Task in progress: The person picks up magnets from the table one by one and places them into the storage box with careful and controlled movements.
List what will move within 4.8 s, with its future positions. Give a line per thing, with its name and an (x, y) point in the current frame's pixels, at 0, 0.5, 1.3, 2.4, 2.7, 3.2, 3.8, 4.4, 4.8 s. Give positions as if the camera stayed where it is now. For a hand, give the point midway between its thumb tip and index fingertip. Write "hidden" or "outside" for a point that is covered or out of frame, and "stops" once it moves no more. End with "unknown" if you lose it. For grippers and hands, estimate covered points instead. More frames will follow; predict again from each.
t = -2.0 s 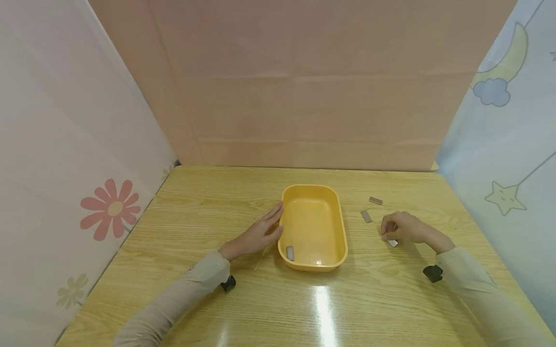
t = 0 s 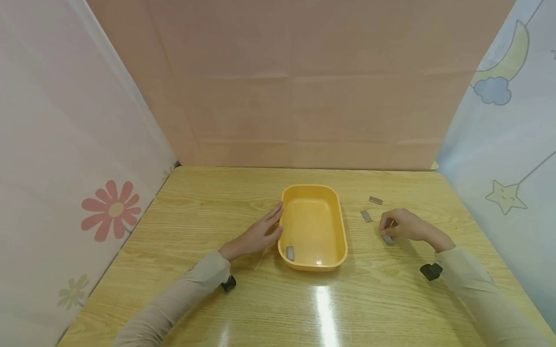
small gray rectangular magnet: (388, 239) (385, 236) (379, 233) (373, 226) (369, 225) (365, 223) (356, 220) (350, 220) (344, 222)
right hand: (388, 235) (387, 233) (382, 229) (376, 221) (372, 219) (369, 219) (360, 217) (354, 217) (348, 219)

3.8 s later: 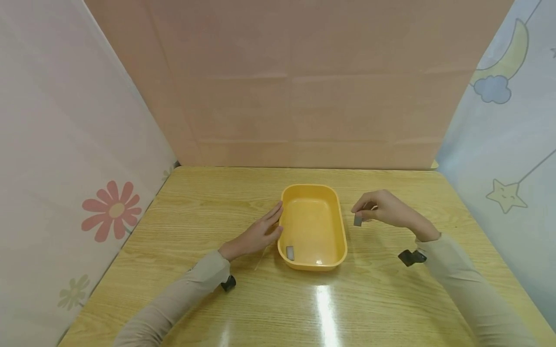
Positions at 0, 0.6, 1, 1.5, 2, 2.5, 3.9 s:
small gray rectangular magnet: (358, 220) (352, 219) (346, 222) (339, 229) (335, 232) (332, 237) (327, 247)
right hand: (361, 216) (355, 216) (349, 219) (342, 227) (337, 231) (334, 237) (328, 247)

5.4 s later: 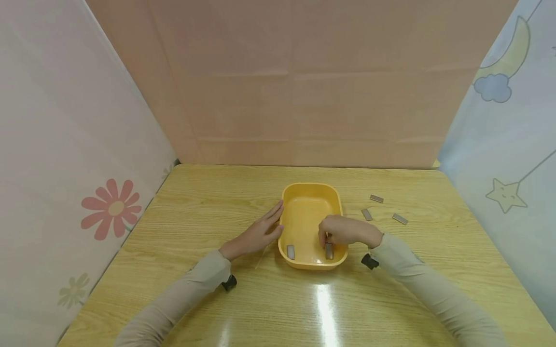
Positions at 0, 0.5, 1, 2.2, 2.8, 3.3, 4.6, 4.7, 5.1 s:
right hand: (331, 246) (332, 245) (333, 245) (328, 245) (329, 240) (332, 234) (338, 226) (340, 225) (344, 225)

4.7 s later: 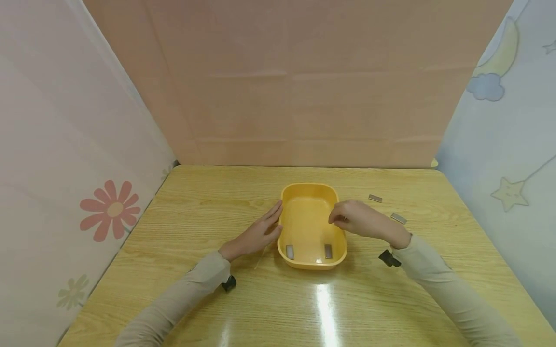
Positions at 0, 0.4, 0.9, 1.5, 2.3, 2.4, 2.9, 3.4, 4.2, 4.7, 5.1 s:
right hand: (338, 225) (343, 224) (349, 225) (356, 221) (367, 211) (368, 211) stops

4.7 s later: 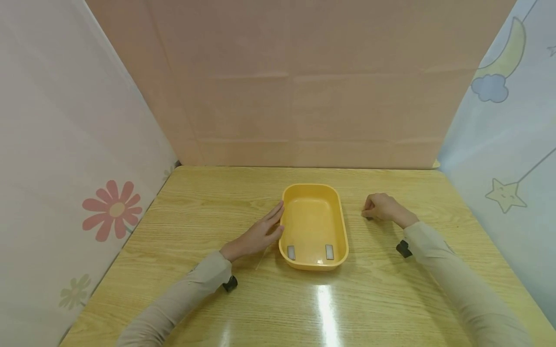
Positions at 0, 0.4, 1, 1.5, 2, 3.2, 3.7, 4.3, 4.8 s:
small gray rectangular magnet: (368, 217) (368, 217) (367, 217) (367, 216) (370, 217) (368, 214) (367, 211) (364, 205) (361, 200)
right hand: (372, 214) (371, 214) (371, 214) (372, 213) (372, 212) (371, 209) (369, 207) (367, 199) (364, 195)

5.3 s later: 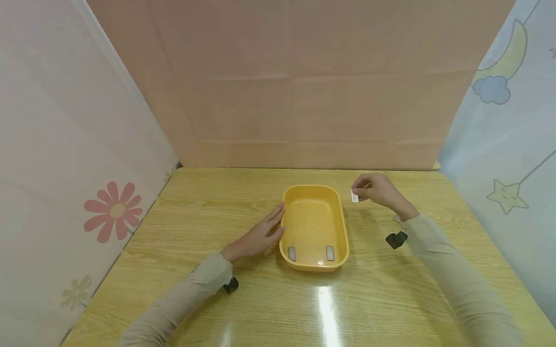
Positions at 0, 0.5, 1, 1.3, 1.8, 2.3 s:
small gray rectangular magnet: (354, 196) (350, 193) (345, 191) (341, 189) (334, 187) (325, 185)
right hand: (359, 191) (356, 188) (350, 186) (346, 185) (339, 182) (329, 180)

